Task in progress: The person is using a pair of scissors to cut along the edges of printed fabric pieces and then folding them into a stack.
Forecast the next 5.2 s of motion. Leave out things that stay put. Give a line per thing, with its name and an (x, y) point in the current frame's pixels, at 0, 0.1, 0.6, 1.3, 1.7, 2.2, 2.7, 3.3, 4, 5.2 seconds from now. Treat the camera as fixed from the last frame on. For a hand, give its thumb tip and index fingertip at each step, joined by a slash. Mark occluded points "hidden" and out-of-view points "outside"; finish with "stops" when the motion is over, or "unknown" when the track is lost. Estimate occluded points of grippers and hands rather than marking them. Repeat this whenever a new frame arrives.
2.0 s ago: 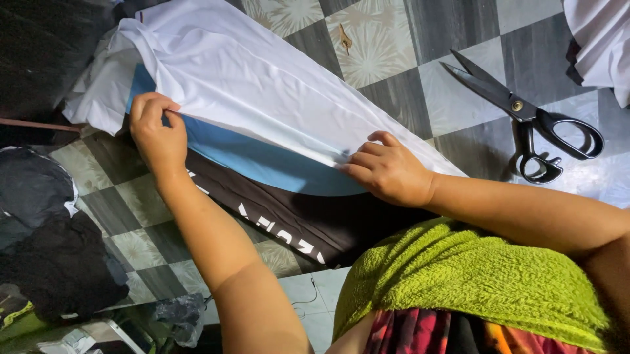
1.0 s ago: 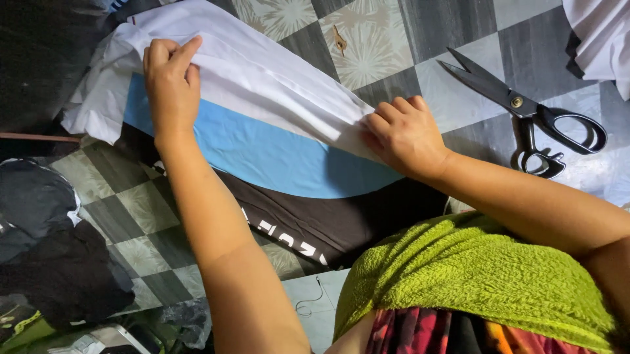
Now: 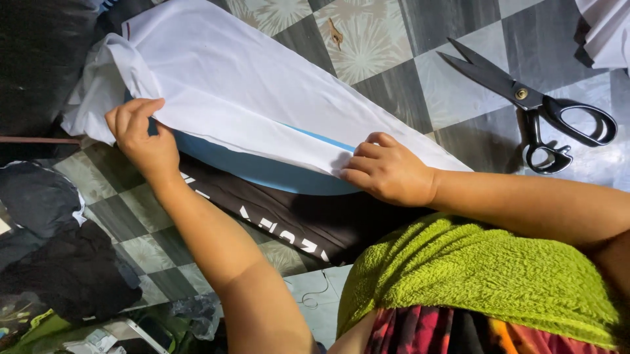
blue, black and white printed fabric piece: (251, 148) (252, 148) (255, 142) (234, 142) (257, 159) (318, 176) (329, 183) (330, 196) stops
left hand: (148, 121)/(162, 100) (148, 116)/(162, 98) (167, 44)/(178, 26) (301, 128)/(266, 106) (351, 149)/(305, 140) (383, 216)/(347, 216) (407, 212)/(372, 209) (463, 194)/(459, 195) (459, 199)/(458, 203) (458, 201)/(461, 203)
right hand: (352, 176)/(342, 171) (354, 174)/(342, 168) (368, 131)/(363, 117) (414, 139)/(418, 131) (458, 180)/(464, 173) (454, 179)/(463, 169) (471, 168)/(478, 157) (483, 183)/(480, 180) (472, 189)/(472, 181) (461, 183)/(459, 174)

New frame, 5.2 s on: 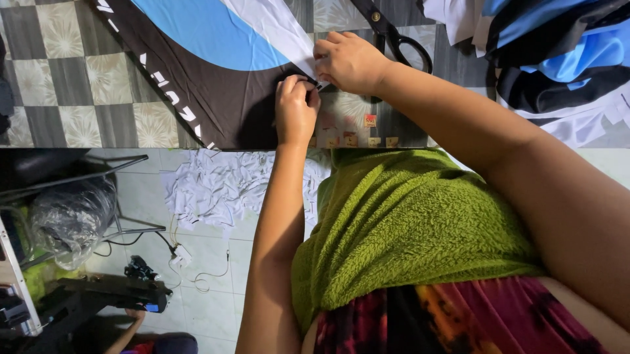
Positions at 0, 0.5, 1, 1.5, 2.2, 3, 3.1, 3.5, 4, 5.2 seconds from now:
blue, black and white printed fabric piece: (202, 31) (197, 28) (199, 39) (209, 52) (217, 60) (220, 60) (219, 61) (216, 62) (215, 61) (220, 60)
large black-handled scissors: (377, 19) (377, 19) (393, 42) (379, 132) (364, 116) (357, 122) (357, 122) (359, 120) (358, 118) (347, 111)
left hand: (312, 91)/(312, 91) (319, 92)/(315, 89) (313, 97)/(306, 89) (308, 92)/(305, 94) (308, 90)/(305, 90) (313, 92)/(306, 89) (312, 90)/(306, 90) (309, 90)/(303, 89) (210, 115)/(195, 104) (299, 90)/(297, 87)
right hand: (319, 77)/(322, 75) (339, 70)/(346, 64) (402, 92)/(418, 67) (407, 151)/(398, 155) (380, 141)/(383, 143) (360, 142)/(369, 144) (359, 142)/(369, 143) (360, 139)/(368, 140) (362, 138)/(372, 139) (352, 131)/(363, 136)

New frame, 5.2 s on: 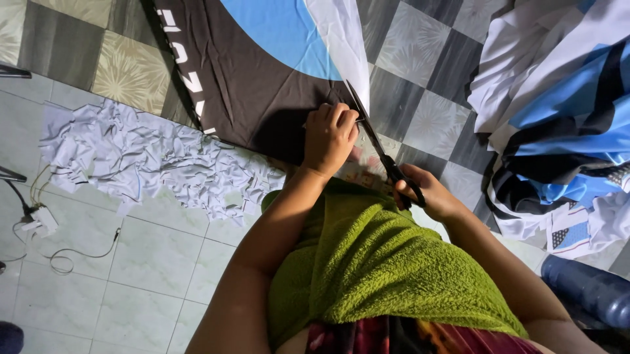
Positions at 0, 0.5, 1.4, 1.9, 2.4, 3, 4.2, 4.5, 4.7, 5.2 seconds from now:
blue, black and white printed fabric piece: (271, 44) (272, 44) (266, 42) (261, 38) (263, 34) (263, 28) (254, 25) (251, 17) (249, 5) outside
large black-handled scissors: (382, 155) (382, 153) (373, 135) (366, 121) (366, 112) (359, 103) (344, 65) (344, 61) (347, 53) (337, 50)
left hand: (351, 120)/(354, 118) (354, 119)/(356, 117) (353, 120)/(355, 119) (350, 121)/(351, 121) (355, 122)/(354, 120) (356, 123)/(353, 120) (356, 122)/(350, 122) (361, 129)/(352, 121) (356, 137)/(359, 115) (336, 137)/(355, 95)
right hand: (393, 183)/(392, 186) (386, 180)/(388, 182) (379, 165)/(381, 166) (371, 143)/(372, 148) (371, 137)/(374, 142) (363, 127)/(367, 132) (344, 85)/(352, 94) (349, 82)/(356, 93) (350, 70)/(359, 85) (343, 72)/(351, 82)

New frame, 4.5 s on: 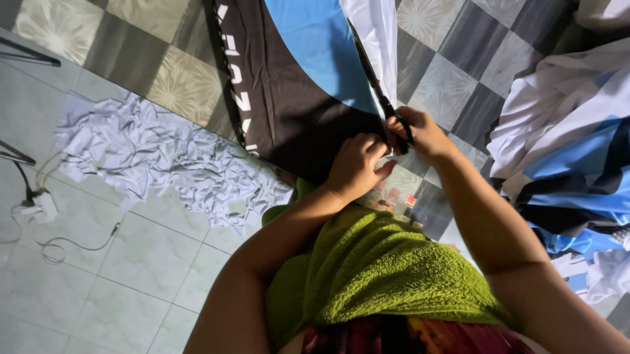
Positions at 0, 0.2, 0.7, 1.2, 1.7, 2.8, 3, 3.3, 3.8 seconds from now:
blue, black and white printed fabric piece: (313, 54) (310, 42) outside outside outside stops
large black-handled scissors: (382, 98) (388, 93) (382, 90) (373, 81) (372, 76) (370, 72) (366, 61) (364, 63) (359, 47)
left hand: (391, 161)/(384, 153) (383, 167)/(389, 148) (366, 166)/(388, 129) (364, 165)/(384, 132) outside outside outside (215, 22)/outside (232, 36)/outside
right hand: (385, 118)/(388, 127) (389, 109)/(395, 122) (386, 111)/(390, 119) (372, 109)/(376, 113) (375, 103)/(376, 109) (372, 97)/(377, 102) (370, 84)/(373, 93) (370, 87)/(370, 96) (361, 70)/(366, 82)

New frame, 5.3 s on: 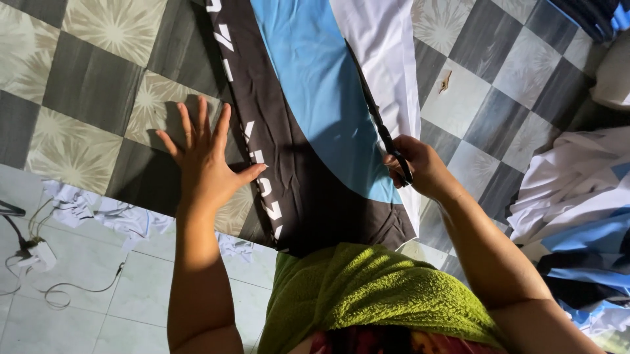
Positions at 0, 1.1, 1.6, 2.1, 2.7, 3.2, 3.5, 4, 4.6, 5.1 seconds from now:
large black-handled scissors: (381, 128) (368, 92) (363, 79) (360, 70) (353, 54) (347, 43) (342, 24) (337, 15) (331, 1) outside
right hand: (385, 156)/(386, 160) (369, 117)/(380, 126) (366, 100)/(375, 115) (360, 91)/(371, 106) (351, 72)/(363, 91) (346, 64)/(359, 80) (344, 38)/(355, 63) (335, 31)/(350, 57) (327, 16)/(336, 40) (322, 2)/(329, 23)

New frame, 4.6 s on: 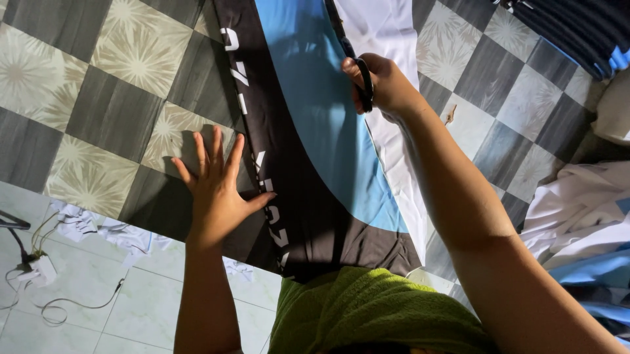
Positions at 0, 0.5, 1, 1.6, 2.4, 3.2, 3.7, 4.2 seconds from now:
blue, black and white printed fabric piece: (319, 93) (319, 93) (319, 93) (319, 93) (318, 123) (369, 145) (376, 137) (382, 142)
large black-handled scissors: (345, 44) (340, 30) (336, 22) (397, 178) (436, 255) (463, 241) (450, 240) (427, 248)
left hand: (273, 195)/(239, 136) (275, 196)/(240, 137) (275, 195)/(240, 136) (280, 197)/(254, 152) (331, 258)/(331, 226) (365, 270)/(377, 242) (231, 102)/(249, 75) (225, 48)/(230, 47)
right hand: (342, 59)/(349, 78) (338, 46)/(343, 63) (332, 35)/(337, 51) (402, 210)/(416, 184) (425, 289)/(446, 259) (433, 284)/(469, 270) (420, 281)/(456, 273) (384, 287)/(420, 280)

